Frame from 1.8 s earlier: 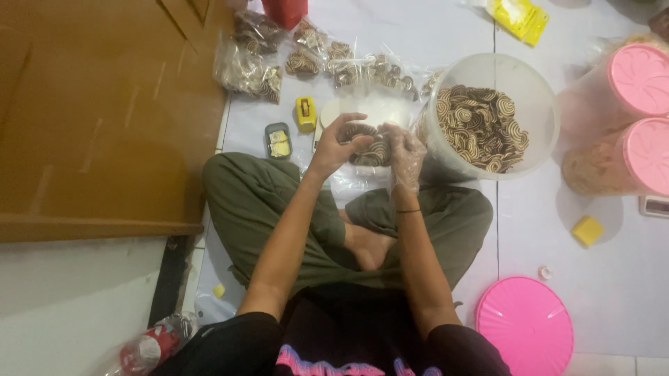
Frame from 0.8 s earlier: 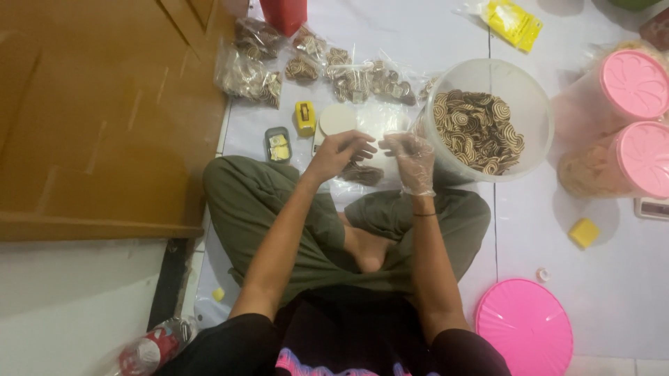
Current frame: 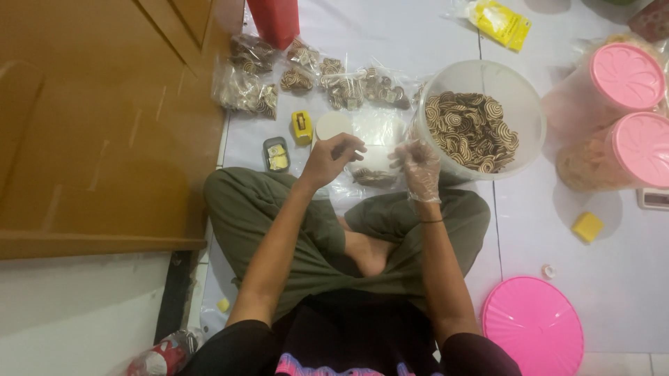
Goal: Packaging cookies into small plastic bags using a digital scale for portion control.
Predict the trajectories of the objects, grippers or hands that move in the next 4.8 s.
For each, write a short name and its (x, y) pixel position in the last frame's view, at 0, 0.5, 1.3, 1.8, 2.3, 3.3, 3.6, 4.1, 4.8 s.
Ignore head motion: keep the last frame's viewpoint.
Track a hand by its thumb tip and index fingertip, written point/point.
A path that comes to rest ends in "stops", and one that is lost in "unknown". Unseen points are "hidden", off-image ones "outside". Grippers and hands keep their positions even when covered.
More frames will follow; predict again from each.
small clear bag of swirl cookies: (374, 170) (366, 167) (359, 165) (362, 170) (363, 164) (359, 172) (362, 164) stops
left hand: (356, 148)/(362, 144) (346, 147)/(353, 147) (344, 141)/(347, 135) (337, 146)/(345, 143) (338, 148)/(345, 143) stops
right hand: (396, 151)/(397, 151) (402, 153)/(393, 149) (382, 142)/(390, 141) (385, 148)/(383, 150) (388, 155)/(387, 151) (389, 153)/(390, 151) (389, 152)/(389, 154) (395, 150)/(395, 149) (397, 157)/(393, 156)

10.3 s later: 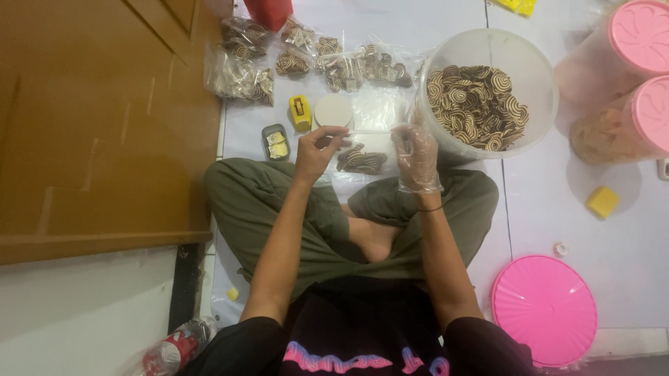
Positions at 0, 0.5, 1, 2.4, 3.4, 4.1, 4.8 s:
small clear bag of swirl cookies: (364, 156) (367, 154) (364, 150) (361, 162) (353, 172) (341, 148) (344, 145)
left hand: (344, 137)/(348, 131) (343, 144)/(348, 133) (343, 142)/(345, 134) (339, 146)/(342, 141) (339, 162)/(341, 158) (349, 144)/(315, 129) (358, 142)/(329, 133)
right hand: (396, 134)/(393, 131) (393, 142)/(392, 140) (388, 137)/(390, 134) (379, 147)/(378, 146) (370, 163)/(370, 162) (364, 157)/(366, 158) (358, 156)/(363, 152)

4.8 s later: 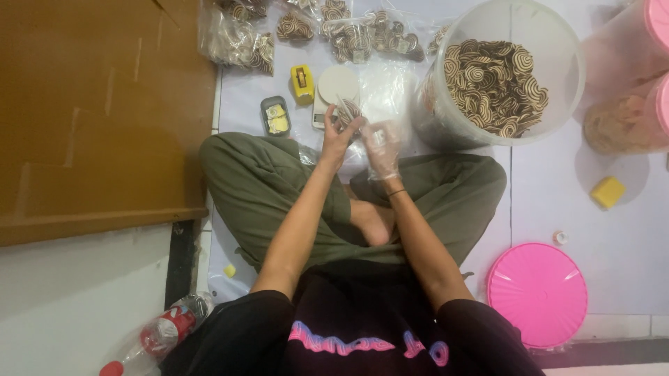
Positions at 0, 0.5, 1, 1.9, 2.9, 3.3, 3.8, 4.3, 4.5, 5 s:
small clear bag of swirl cookies: (348, 118) (353, 123) (359, 122) (364, 114) (363, 112) (364, 114) (366, 109) (362, 111) stops
left hand: (364, 116)/(332, 103) (356, 117)/(346, 111) (356, 113)/(349, 112) (304, 91)/(304, 91) (309, 90)/(309, 94) (309, 95)/(309, 96) (305, 93)/(306, 98) (359, 116)/(355, 104) (361, 112)/(358, 111) (361, 112)/(356, 115)
right hand: (364, 130)/(369, 127) (356, 117)/(367, 101) (349, 117)/(357, 107) (356, 105)/(367, 104) (358, 105)/(366, 102) (361, 109)/(367, 104) (359, 100)/(368, 100) (354, 114)/(362, 106) stops

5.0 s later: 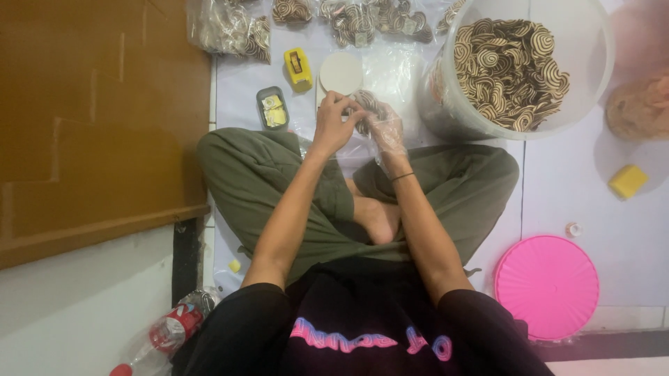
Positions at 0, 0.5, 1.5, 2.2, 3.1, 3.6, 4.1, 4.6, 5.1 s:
small clear bag of swirl cookies: (365, 111) (363, 112) (356, 114) (359, 107) outside outside outside (237, 21) (263, 35)
left hand: (365, 111)/(360, 114) (359, 111)/(354, 111) (359, 114)/(340, 86) (352, 104)/(338, 90) (247, 11)/outside outside (239, 13)/outside (244, 26)/(221, 18) (262, 42)/(248, 41)
right hand: (362, 113)/(365, 103) (350, 113)/(359, 108) (353, 109)/(362, 103) (366, 102)/(367, 101) (381, 82)/(356, 78) (384, 87)/(365, 83) (397, 89)/(388, 81) (390, 89)/(385, 85) (379, 89)/(374, 87)

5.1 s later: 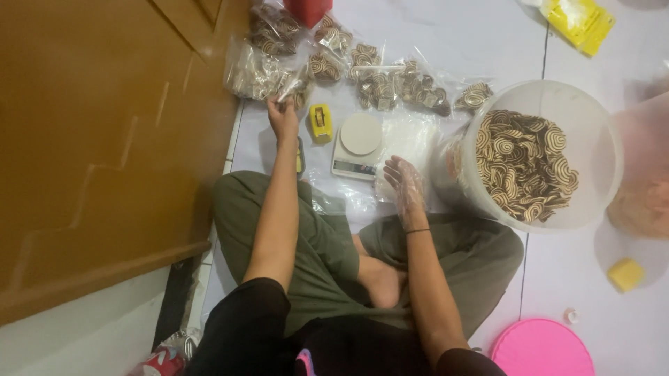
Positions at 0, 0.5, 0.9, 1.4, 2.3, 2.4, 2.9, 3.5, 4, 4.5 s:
empty clear plastic bag: hidden hidden (402, 153) (401, 153) (394, 170) (396, 166) (393, 163) (394, 164) (398, 179) (398, 180)
left hand: (292, 98)/(279, 95) (288, 102)/(272, 102) (320, 112)/(315, 106) (384, 182)/(391, 168) (386, 148)/(386, 142) (387, 148)/(385, 144) (364, 144)/(363, 136) (364, 147)/(352, 138) (399, 168)/(399, 163) (385, 173)/(395, 177)
right hand: (400, 161)/(394, 156) (395, 161)/(390, 156) (386, 186)/(396, 173) (404, 181)/(402, 176) (395, 177)/(393, 173) (415, 159)/(426, 152) (415, 162)/(415, 163) (427, 154)/(430, 176) (411, 158)/(421, 178) (407, 173)/(419, 179)

